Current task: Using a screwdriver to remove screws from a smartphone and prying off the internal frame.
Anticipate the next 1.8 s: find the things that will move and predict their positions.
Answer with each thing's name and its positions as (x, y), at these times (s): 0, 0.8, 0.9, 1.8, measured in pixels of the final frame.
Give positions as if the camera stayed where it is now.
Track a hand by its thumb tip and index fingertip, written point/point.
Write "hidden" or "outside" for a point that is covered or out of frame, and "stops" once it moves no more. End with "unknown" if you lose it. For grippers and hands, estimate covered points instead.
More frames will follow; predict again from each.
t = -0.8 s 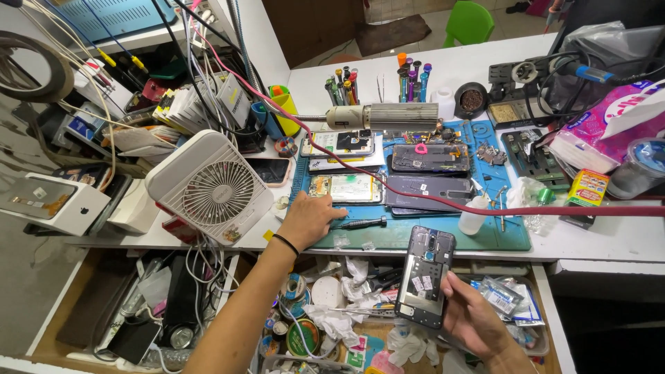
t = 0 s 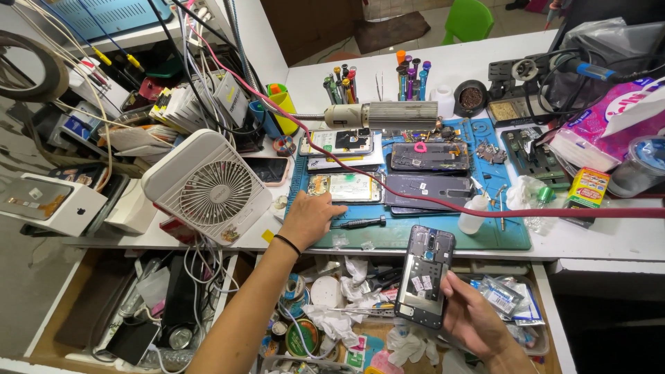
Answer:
left hand: (326, 216)/(344, 212) (337, 223)/(353, 218) (343, 218)/(356, 213) (356, 207)/(363, 209)

